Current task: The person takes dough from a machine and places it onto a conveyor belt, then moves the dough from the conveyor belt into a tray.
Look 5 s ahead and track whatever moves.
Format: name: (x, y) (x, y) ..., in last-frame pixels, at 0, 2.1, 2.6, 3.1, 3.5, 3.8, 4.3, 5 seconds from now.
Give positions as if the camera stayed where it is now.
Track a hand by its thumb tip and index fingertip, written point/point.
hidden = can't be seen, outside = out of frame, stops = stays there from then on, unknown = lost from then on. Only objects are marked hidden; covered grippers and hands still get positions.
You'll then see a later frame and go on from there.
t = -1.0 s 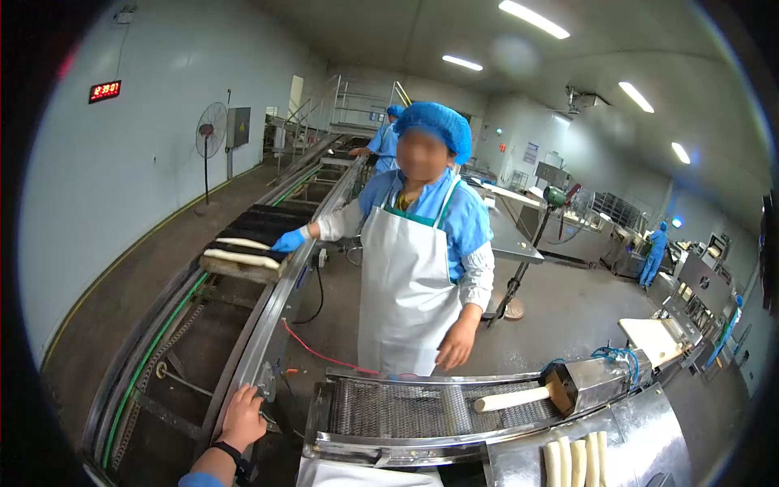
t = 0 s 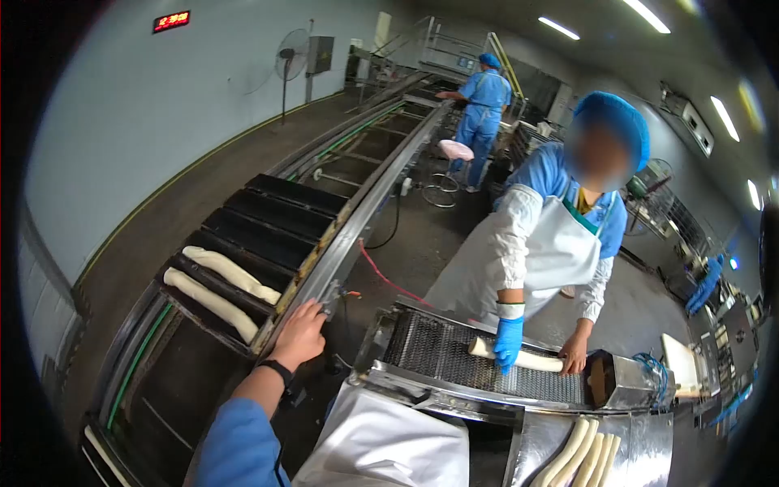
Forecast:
dough log: hidden (609, 326) (609, 326) (609, 326) (543, 309) (520, 300) (605, 271) (600, 414)
dough log: (564, 454) hidden (187, 358) (187, 358) (187, 358) (187, 358) hidden hidden
dough log: (578, 457) (218, 334) (224, 328) (235, 314) (235, 314) (235, 314) hidden hidden
dough log: (521, 358) (521, 358) (521, 358) (231, 294) (233, 294) (209, 306) (169, 323) hidden

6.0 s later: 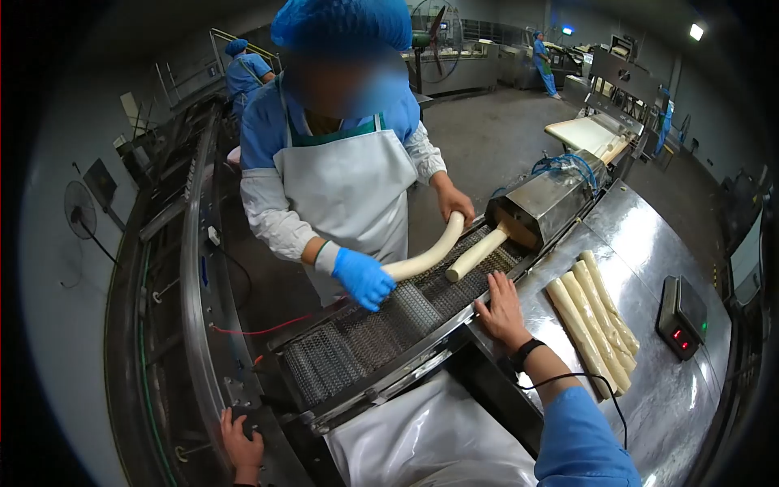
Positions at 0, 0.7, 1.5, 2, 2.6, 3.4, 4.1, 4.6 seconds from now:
dough log: (477, 254) (456, 266) (523, 320) (565, 336) (568, 318) (571, 327) stops
right hand: (479, 302)/(493, 275) (420, 300)/(417, 286) (567, 352)/(573, 344) (573, 366)/(591, 338) (569, 331)/(592, 306) (571, 353)/(592, 318) (585, 390)/(612, 355) (585, 379)/(612, 359)

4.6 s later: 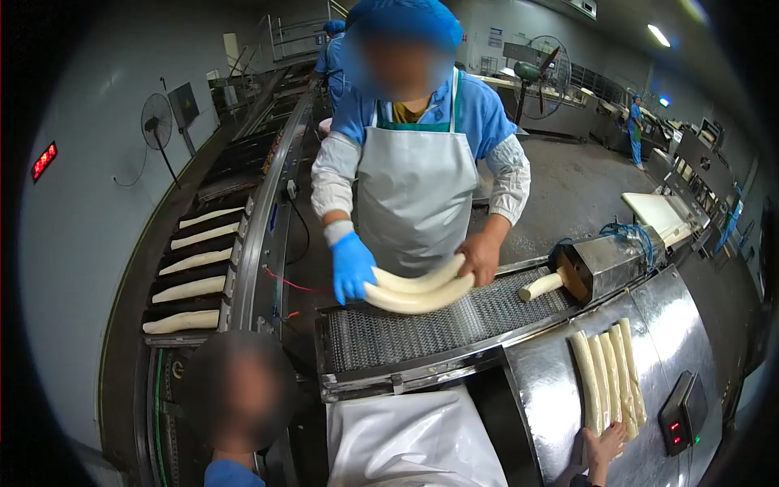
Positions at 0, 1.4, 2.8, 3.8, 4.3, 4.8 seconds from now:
dough log: (589, 382) (589, 382) (589, 382) (620, 374) (613, 374) (594, 394)
dough log: (542, 286) (496, 293) (467, 371) (187, 338) (190, 371) (177, 347)
left hand: (266, 376)/(266, 367) (464, 340)/(461, 309) (489, 414)/(473, 419) (229, 323)/(211, 318) (186, 350)/(168, 367) (195, 351)/(170, 340)
right hand: (584, 436)/(613, 427) (581, 437)/(601, 414) (620, 420)/(635, 406) (609, 415)/(627, 404) (603, 420)/(607, 420) (593, 410)/(588, 413)

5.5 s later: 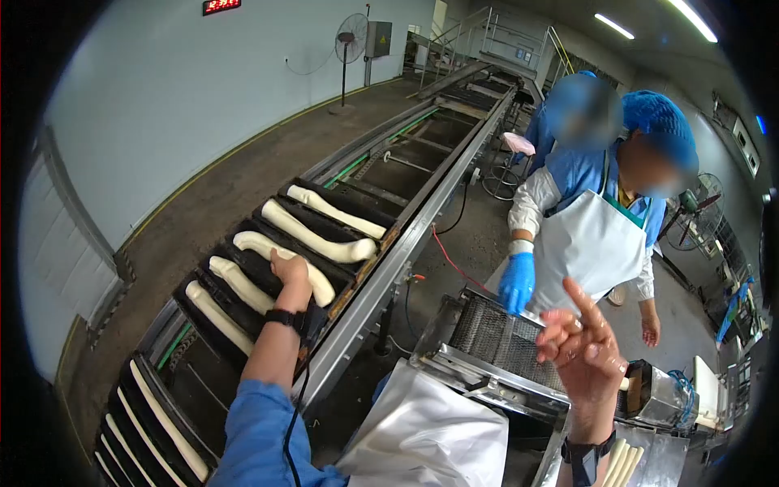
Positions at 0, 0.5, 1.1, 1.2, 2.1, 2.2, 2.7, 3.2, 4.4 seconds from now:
dough log: (290, 259) (273, 275) hidden hidden hidden hidden hidden hidden hidden
dough log: (573, 322) (573, 322) (573, 322) (573, 322) (576, 356) (580, 398) (615, 434) (609, 433) (602, 411)
left hand: (299, 259)/(275, 249) (282, 281)/(289, 281) (362, 288)/(372, 270) (366, 288)/(378, 273) (369, 289)/(375, 280) (369, 289)/(375, 280) (367, 289)/(373, 281) (368, 290)/(373, 282) (373, 292)/(378, 285)
right hand: (591, 352)/(568, 282) (510, 363)/(508, 353) (552, 430)/(568, 423) (543, 413)/(558, 405) (579, 405)/(584, 405) (580, 462)/(585, 466) (562, 486)/(585, 478) (572, 480)/(582, 479) (577, 393)/(592, 388)

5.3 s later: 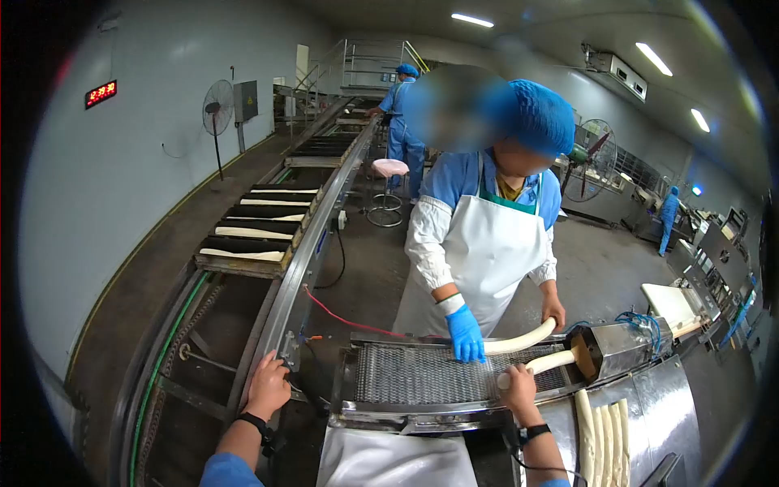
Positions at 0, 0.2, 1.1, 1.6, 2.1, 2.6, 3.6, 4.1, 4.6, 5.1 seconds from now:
dough log: (587, 436) (587, 436) (587, 436) (587, 436) (587, 436) (587, 436) (587, 436) (583, 436) (577, 441) (359, 318)
dough log: (538, 365) (547, 398) (580, 430) (569, 436) (569, 436) (569, 436) (569, 436) (570, 438) (564, 442) (393, 293)
right hand: (504, 389)/(509, 376) (554, 434)/(563, 427) (568, 441)/(601, 424) (559, 458)/(589, 440) (564, 456)/(595, 442) outside (561, 479)/(593, 460) outside/(578, 470) (539, 486)/(545, 480) (495, 282)/(484, 276)

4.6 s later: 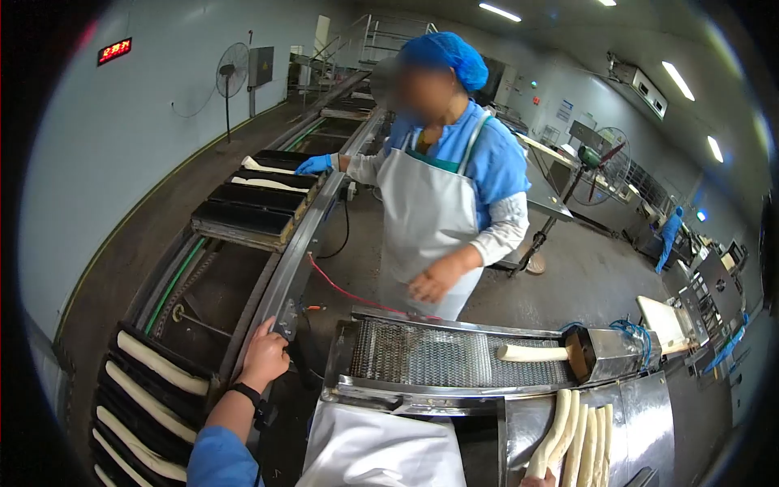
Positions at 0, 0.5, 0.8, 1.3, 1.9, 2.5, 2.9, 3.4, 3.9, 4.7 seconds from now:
dough log: (566, 436) (388, 274) (159, 242) (159, 242) (159, 242) (159, 242) (182, 360) (153, 381) (145, 382) hidden
dough log: (553, 436) (419, 258) (200, 234) (200, 234) (174, 334) (171, 364) (131, 412) (131, 412) (131, 412) hidden
dough log: hidden hidden hidden (550, 359) (550, 359) (542, 361) (532, 366) (508, 377) (539, 387) (563, 429)
left hand: (282, 353)/(284, 346) (278, 349)/(278, 345) (277, 349)/(278, 344) (277, 351)/(279, 345) (228, 322)/(214, 304) (175, 349)/(158, 340) (222, 335)/(204, 322) (159, 349)/(148, 344) (272, 349)/(271, 326) (271, 340)/(274, 324)
right hand: (521, 480)/(527, 474) (514, 262)/(501, 256) (361, 212)/(342, 179) (490, 391)/(491, 380) (514, 372)/(521, 347) (507, 368)/(508, 353) (487, 365)/(488, 359) (472, 386)/(475, 368) (580, 417)/(579, 412) (552, 452)/(588, 437)

